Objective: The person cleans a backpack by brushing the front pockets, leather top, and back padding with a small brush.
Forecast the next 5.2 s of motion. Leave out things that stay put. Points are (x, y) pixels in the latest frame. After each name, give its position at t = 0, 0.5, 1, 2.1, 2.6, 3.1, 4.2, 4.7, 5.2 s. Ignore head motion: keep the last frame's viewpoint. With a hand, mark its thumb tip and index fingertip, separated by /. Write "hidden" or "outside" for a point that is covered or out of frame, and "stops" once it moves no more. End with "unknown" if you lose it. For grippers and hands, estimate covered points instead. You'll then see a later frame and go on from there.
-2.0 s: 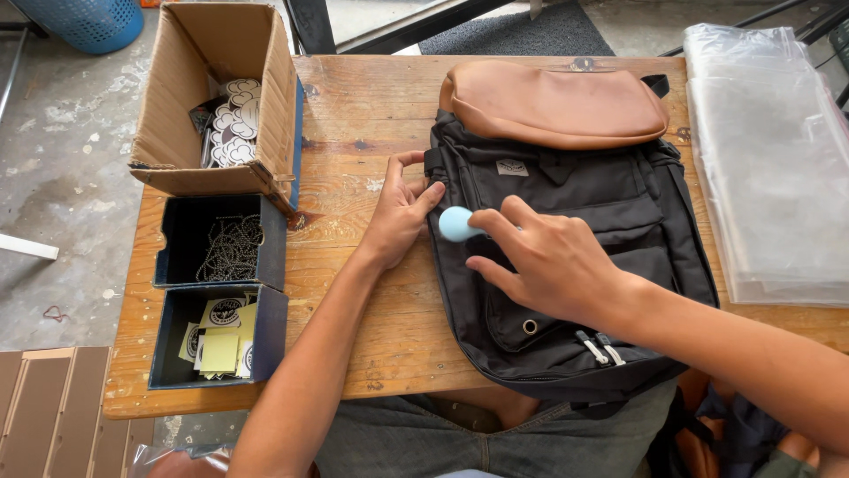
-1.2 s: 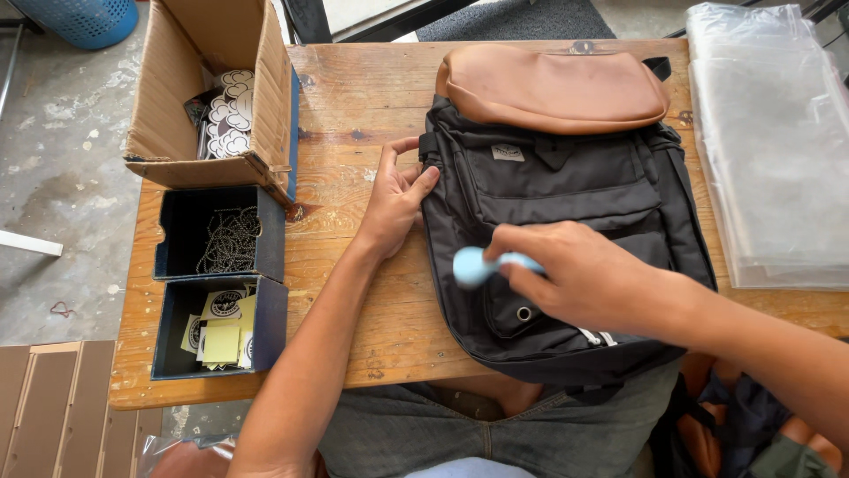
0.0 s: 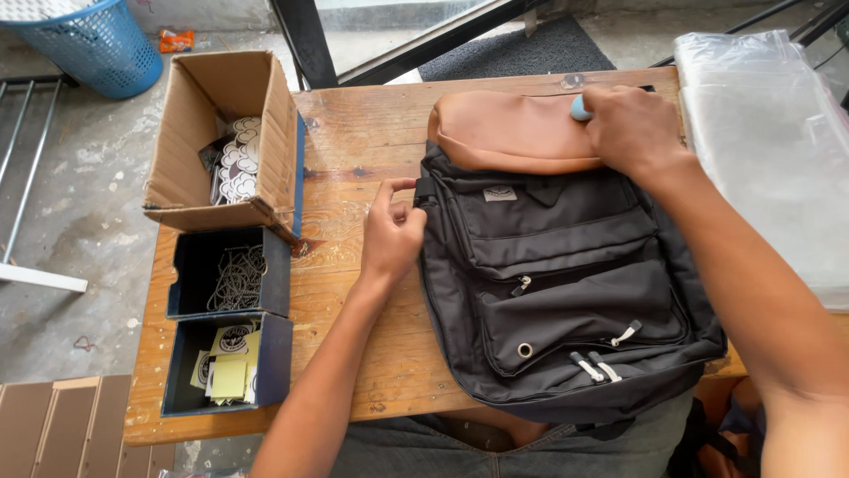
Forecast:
small light blue brush: (586, 109) (489, 150) (467, 109) (647, 108) (635, 216) (583, 246) (745, 197) (757, 197) (731, 203)
left hand: (415, 218)/(417, 191) (450, 174)/(437, 179) (450, 185)/(452, 150) (454, 185)/(455, 152) (489, 221)/(456, 150) (485, 230)/(456, 151) (490, 234)/(462, 150) (488, 230)/(461, 148) (486, 227)/(462, 149)
right hand: (592, 129)/(580, 120) (514, 146)/(499, 139) (484, 113)/(469, 112) (653, 131)/(645, 119) (659, 228)/(649, 208) (615, 251)/(599, 237) (752, 215)/(751, 195) (698, 225)/(726, 229) (688, 238)/(723, 230)

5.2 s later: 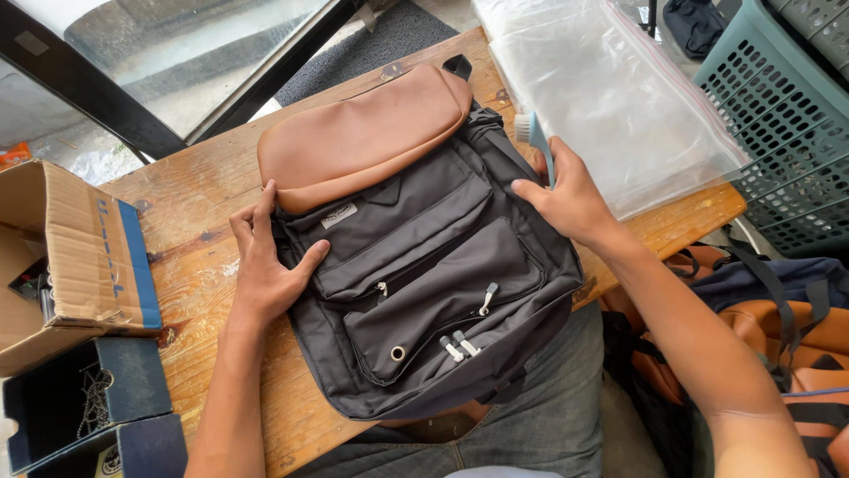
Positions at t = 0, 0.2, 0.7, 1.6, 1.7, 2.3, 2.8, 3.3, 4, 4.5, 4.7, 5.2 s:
black backpack with brown leather top: (415, 243) (411, 241) (384, 248) (397, 261) (399, 258) (394, 261) stops
small light blue brush: (540, 141) (542, 110) (447, 172) (496, 142) (495, 143) (465, 134) (520, 73) (490, 117) (453, 165) (456, 174) (455, 175) (460, 150)
left hand: (328, 246)/(272, 182) (325, 245)/(268, 182) (289, 229)/(242, 184) (464, 120)/(437, 125) (454, 107)/(429, 122) (425, 94)/(424, 121) (433, 95)/(414, 130) (436, 93)/(429, 122) (430, 153)/(430, 136) (413, 131)/(407, 139) (408, 128)/(401, 140) (405, 129)/(401, 143)
right hand: (520, 184)/(543, 167) (500, 159)/(533, 142) (448, 210)/(475, 202) (477, 172)/(511, 163) (477, 172)/(508, 162) (483, 137)/(474, 127) (525, 89)/(523, 79) (498, 138)/(492, 124) (453, 166)/(451, 154) (461, 177)/(463, 171) (461, 179)/(461, 169) (471, 152)/(469, 151)

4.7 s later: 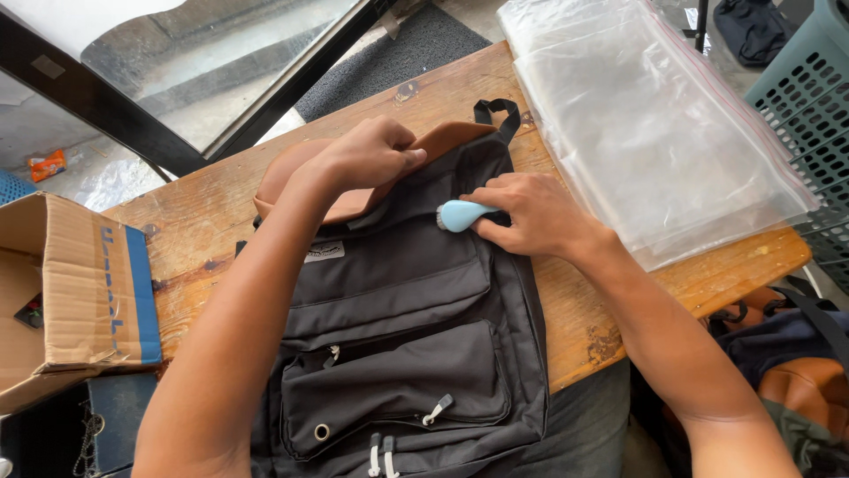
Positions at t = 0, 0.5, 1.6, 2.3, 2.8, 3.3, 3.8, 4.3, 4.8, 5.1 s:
black backpack with brown leather top: (395, 305) (399, 307) (393, 309) (393, 315) (405, 314) (413, 315) (404, 316) (431, 306) (431, 314) (423, 322)
small light blue brush: (467, 214) (473, 187) (438, 212) (433, 223) (379, 205) (460, 184) (404, 231) (420, 198) (363, 239) (294, 252)
left hand: (418, 159)/(411, 170) (415, 160)/(410, 173) (384, 221)/(396, 189) (347, 174)/(347, 185) (344, 171)/(346, 180) (341, 173)/(345, 182) (282, 258)/(288, 216) (301, 224)/(295, 212) (284, 205)/(292, 211) (283, 210)/(289, 216)
right hand: (473, 219)/(474, 207) (485, 189)/(484, 188) (439, 223)/(443, 205) (435, 240)/(440, 219) (397, 220)/(386, 206) (470, 198)/(474, 173) (420, 228)/(417, 221) (429, 205)/(426, 195) (375, 256)/(378, 217) (314, 263)/(305, 251)

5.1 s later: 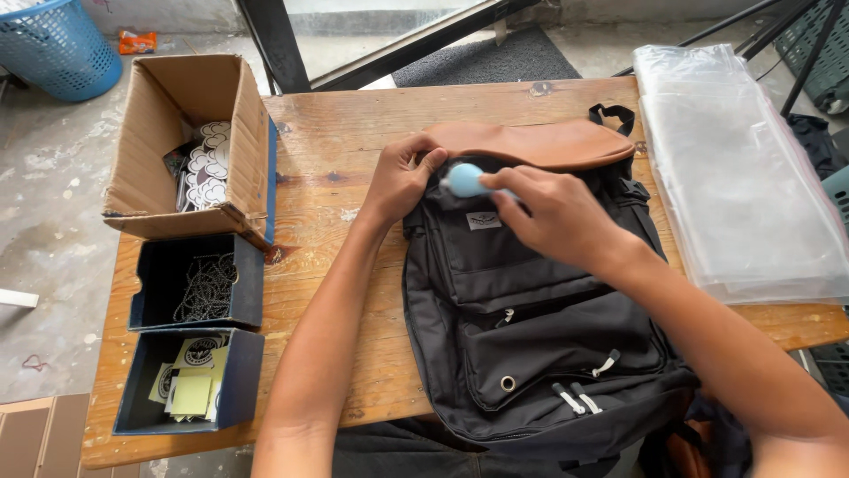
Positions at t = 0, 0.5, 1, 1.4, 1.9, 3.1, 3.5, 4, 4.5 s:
small light blue brush: (478, 183) (446, 273) (495, 160) (489, 154) (458, 198) (454, 196) (454, 230) (450, 212) (533, 199)
right hand: (493, 198)/(486, 186) (471, 270)/(455, 268) (500, 173)/(508, 168) (493, 181)/(505, 155) (473, 225)/(466, 214) (470, 209)/(459, 200) (477, 230)/(464, 224) (469, 229)/(452, 217) (544, 207)/(530, 186)

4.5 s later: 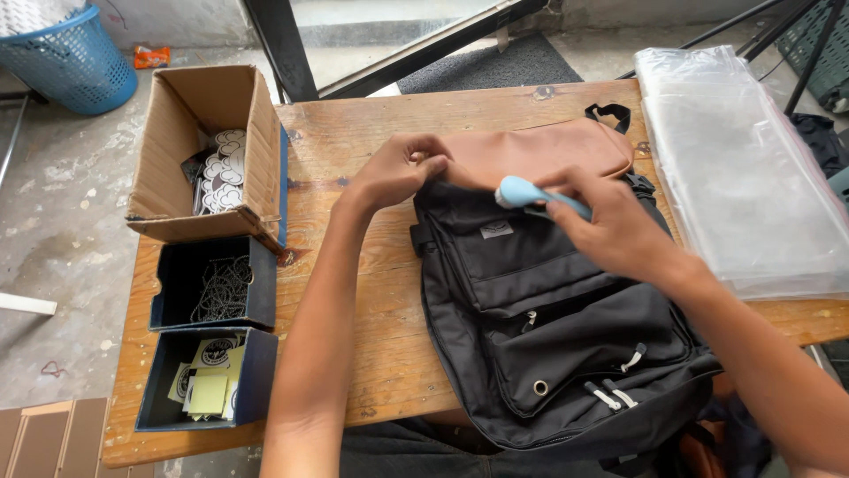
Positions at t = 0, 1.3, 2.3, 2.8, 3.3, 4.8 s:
black backpack with brown leather top: (557, 283) (537, 262) (533, 263) (531, 269) (534, 269) (534, 244)
small light blue brush: (537, 197) (465, 303) (427, 268) (497, 332) (526, 377) (656, 364)
left hand: (448, 155)/(453, 160) (448, 211)/(440, 167) (447, 214)/(438, 176) (448, 215)/(439, 175) (443, 203)/(439, 164) (434, 193)/(404, 191)
right hand: (548, 204)/(534, 184) (487, 289)/(476, 274) (438, 294)/(428, 280) (504, 363)/(509, 341) (532, 409)/(544, 367) (618, 349)/(651, 381)

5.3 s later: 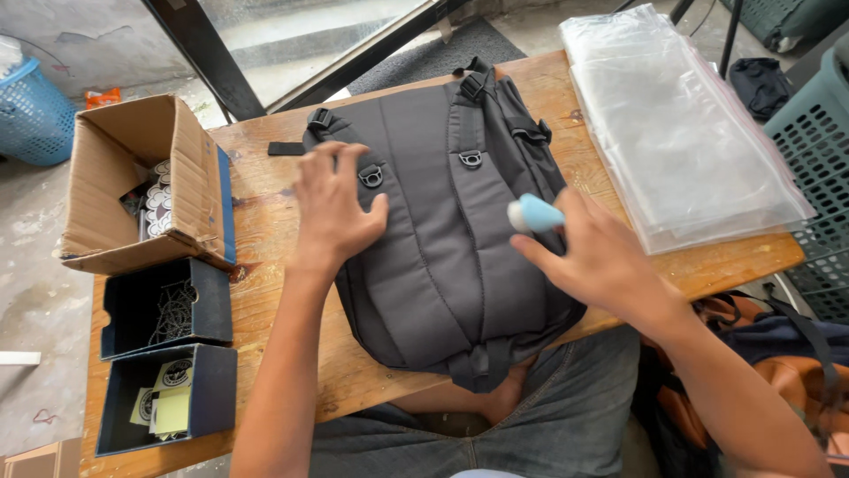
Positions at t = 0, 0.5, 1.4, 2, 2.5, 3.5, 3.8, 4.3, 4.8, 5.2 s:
small light blue brush: (541, 215) (502, 189) (580, 262) (536, 336) (529, 262) (570, 379) (570, 343) (535, 187) (496, 99) (488, 124)
left hand: (377, 199)/(350, 150) (377, 197)/(360, 157) (443, 246)/(476, 214) stops
right hand: (519, 247)/(561, 238) (490, 224)/(522, 190) (591, 282)/(571, 274) (548, 303)/(539, 306) (553, 265)/(543, 269) (595, 374)/(574, 379) (589, 329)/(575, 325) (544, 223)/(531, 206) (509, 107)/(501, 99) (504, 121)/(497, 112)

